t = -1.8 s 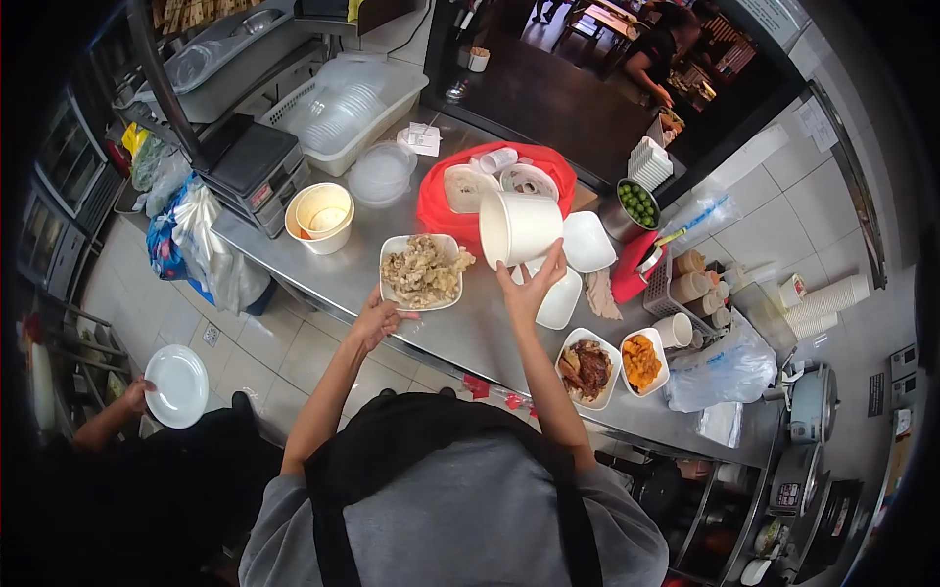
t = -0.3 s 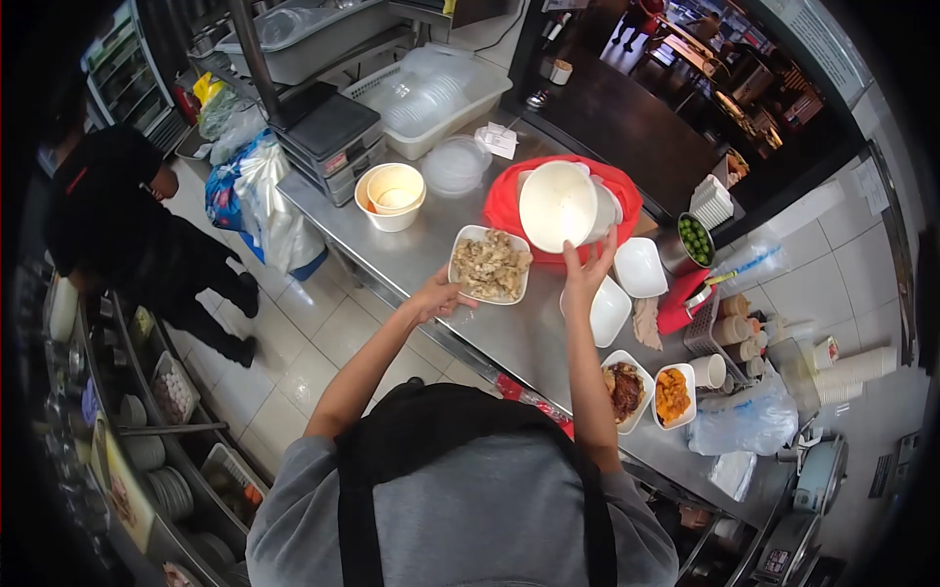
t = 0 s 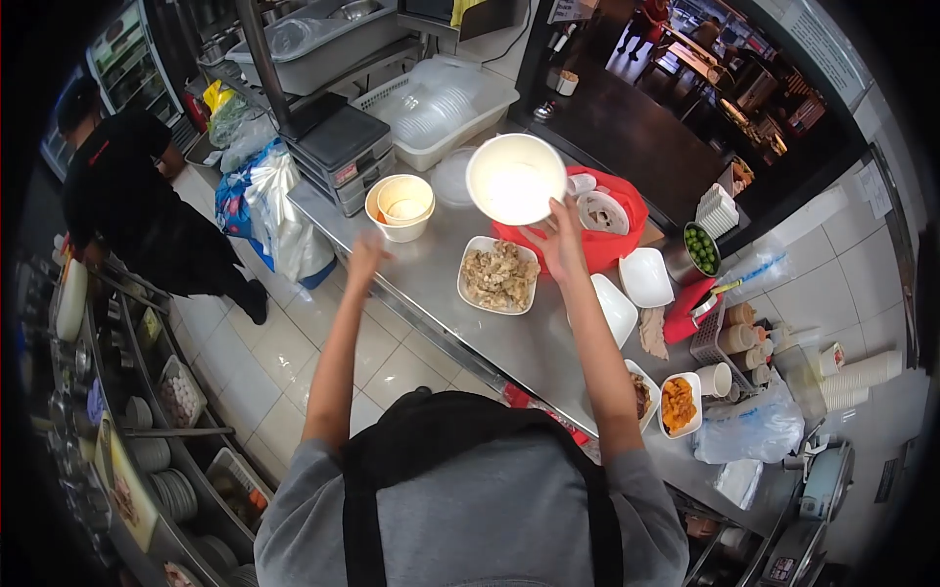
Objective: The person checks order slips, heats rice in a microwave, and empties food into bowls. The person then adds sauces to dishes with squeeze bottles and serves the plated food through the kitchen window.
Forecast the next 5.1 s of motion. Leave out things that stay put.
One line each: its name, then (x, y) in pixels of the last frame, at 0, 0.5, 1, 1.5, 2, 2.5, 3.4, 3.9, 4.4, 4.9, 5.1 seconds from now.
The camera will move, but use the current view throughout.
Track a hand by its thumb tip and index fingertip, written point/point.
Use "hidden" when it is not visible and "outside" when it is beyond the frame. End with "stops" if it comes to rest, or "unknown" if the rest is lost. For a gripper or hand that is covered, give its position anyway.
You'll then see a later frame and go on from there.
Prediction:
large white paper tub: (515, 181) (482, 184) (403, 216) stops
nested sauce-stained paper bowls: (399, 204) (388, 194) (407, 173) (403, 190) stops
left hand: (387, 233)/(376, 229) (353, 198)/(352, 208) (367, 175)/(364, 183) (371, 193)/(363, 182) (432, 329)/(430, 317) (453, 370)/(456, 367) (385, 398)/(390, 398) (261, 455)/(266, 458) (231, 461)/(235, 457) (177, 344)/(187, 329) (132, 287)/(143, 279)
right hand: (551, 202)/(562, 192) (507, 177)/(519, 180) (471, 171)/(481, 172) (513, 312)/(503, 316) (453, 366)/(448, 357) (469, 347)/(456, 333) (414, 438)/(398, 431) (437, 342)/(441, 323) (392, 328)/(388, 317) (155, 349)/(150, 327) (120, 290)/(121, 272)

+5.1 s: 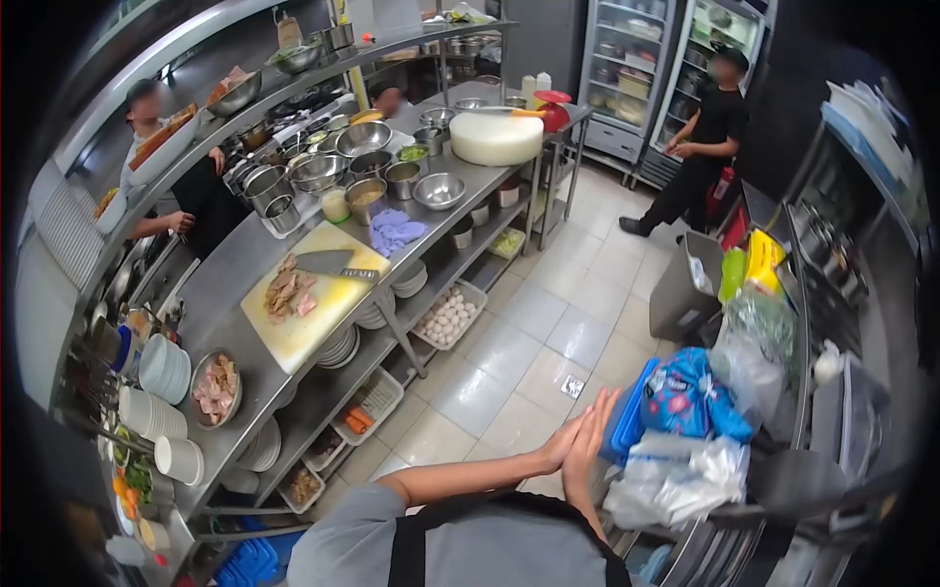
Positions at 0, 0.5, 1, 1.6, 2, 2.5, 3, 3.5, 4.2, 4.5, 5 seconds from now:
clear plastic bag of rice: (828, 364) (828, 364) (828, 364) (828, 364) (828, 364) (837, 368) (748, 478) outside outside outside outside
left hand: (585, 409)/(596, 402) (674, 330)/(676, 313) (676, 205)/(665, 209) (606, 234)/(603, 242) (714, 250)/(707, 252) (820, 380)/(843, 368) (768, 359)/(784, 357) outside outside outside unknown
right hand: (583, 418)/(606, 393) (686, 322)/(697, 308) (690, 238)/(689, 236) (684, 253)/(680, 258) (622, 393)/(618, 399) (499, 431)/(492, 432) (443, 423)/(441, 426) (464, 571)/outside outside outside outside

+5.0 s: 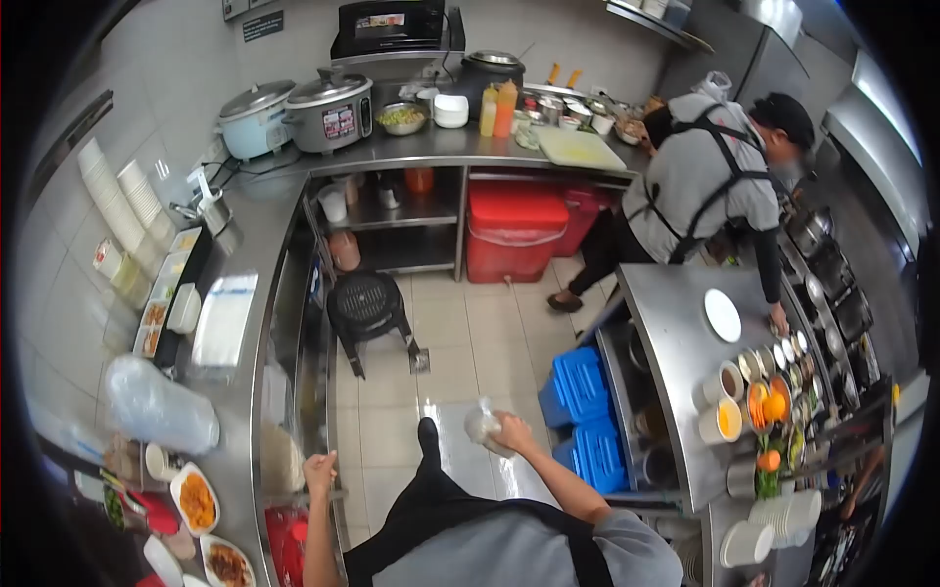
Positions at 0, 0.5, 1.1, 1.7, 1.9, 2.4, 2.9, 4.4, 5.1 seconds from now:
clear plastic bag of rice: (488, 427) (487, 295) (486, 200) (456, 85) (447, 65) (390, 23) (386, 26) hidden hidden
black microwave door: (382, 26) (382, 26) (382, 26) (383, 25) (383, 24) (326, 45) (350, 38) (381, 27) (381, 27)
left hand: (331, 450)/(334, 458) (387, 167)/(383, 156) (432, 49)/(414, 30) (426, 39)/(413, 19) (413, 41)/(405, 24) (351, 54)/(338, 46) (378, 51)/(366, 41) (420, 130)/(410, 126) (379, 204)/(367, 210)
right hand: (491, 436)/(496, 415) (538, 403)/(549, 406) (490, 203)/(494, 199) (468, 89)/(468, 87) (459, 66)/(458, 63) (398, 20)/(395, 19) (398, 17)/(396, 23) (431, 26)/(431, 34) (379, 157)/(349, 152)

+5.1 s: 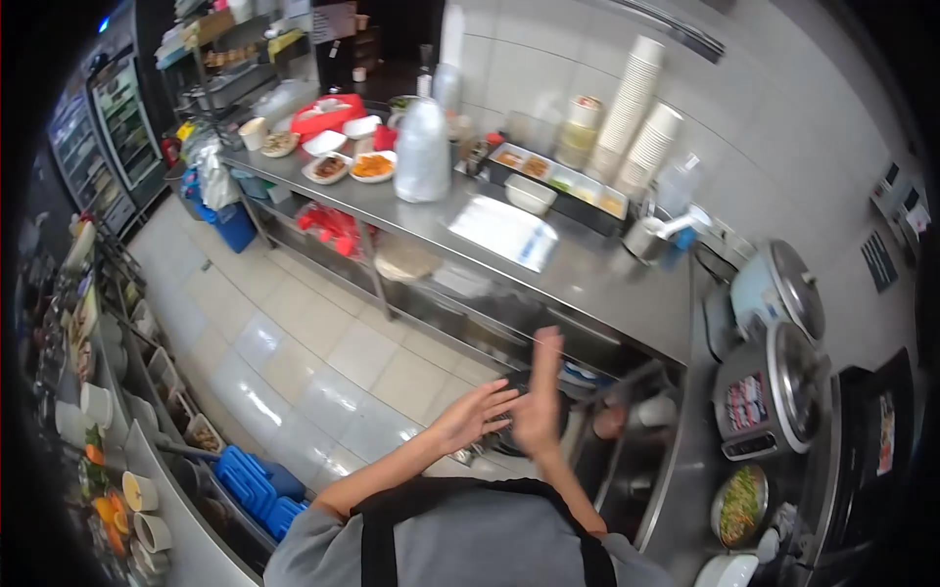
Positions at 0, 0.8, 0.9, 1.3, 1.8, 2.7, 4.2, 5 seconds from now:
white paper order slip: hidden hidden hidden hidden (246, 38) (261, 35) (245, 67) (280, 44)
left hand: (489, 395)/(505, 384) (290, 237)/(313, 237) (289, 210)/(309, 210) (235, 203)/(245, 200) (187, 194)/(192, 191) (243, 92)/(246, 86) (239, 79)/(240, 76) (240, 89)/(243, 86)
right hand: (523, 391)/(553, 344) (367, 234)/(371, 231) (364, 196)/(365, 197) (270, 115)/(263, 107) (242, 78)/(242, 76) (265, 41)/(268, 38) (249, 69)/(250, 70) (277, 45)/(277, 44)

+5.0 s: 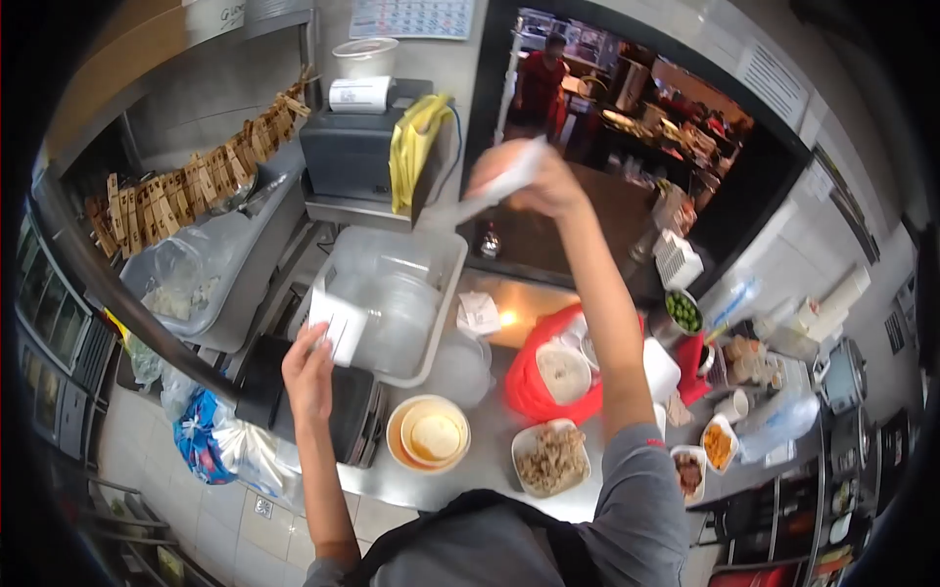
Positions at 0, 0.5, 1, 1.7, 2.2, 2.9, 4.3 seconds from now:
white paper order slip: (338, 326) (348, 360) (364, 372) (294, 292) (269, 392) (540, 439) (766, 489)
white paper order slip: (507, 176) (529, 245) (550, 229) stops
white paper order slip: (360, 94) (360, 94) (360, 94) (275, 169) (297, 387) (572, 440) (766, 475)
white paper order slip: hidden (345, 97) (345, 97) (345, 97) (343, 90) (764, 186) (851, 223)
left hand: (329, 347)/(325, 324) (340, 365)/(323, 330) (348, 374)/(339, 348) (275, 326)/(277, 293) (271, 415)/(269, 392) (565, 460)/(551, 435) (774, 492)/(766, 487)
right hand: (507, 183)/(498, 175) (542, 246)/(543, 243) (538, 121)/(560, 109) (301, 181)/(299, 114) (340, 114)/(354, 105) (763, 185)/(766, 162) (835, 238)/(839, 224)

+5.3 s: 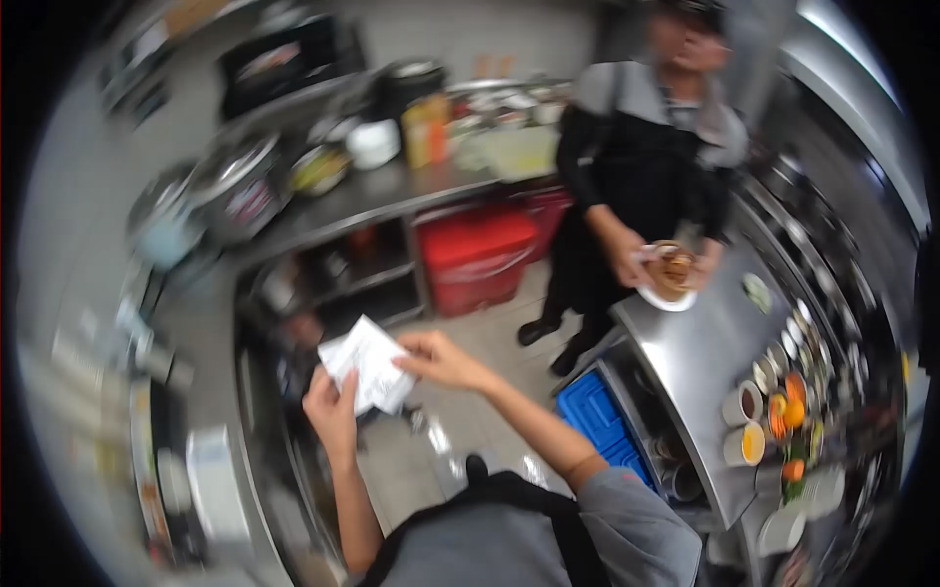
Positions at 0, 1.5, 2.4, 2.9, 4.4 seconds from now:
white paper order slip: (357, 355) (531, 5) outside outside hidden
white paper order slip: (378, 377) (449, 162) (451, 161) (452, 160) (748, 459)
left hand: (350, 375)/(349, 366) (444, 168)/(451, 158) (454, 145)/(458, 136) (448, 161)/(452, 146) (732, 447)/(764, 452)
right hand: (396, 365)/(394, 363) (536, 24)/(536, 15) outside (493, 76)/(494, 75) outside

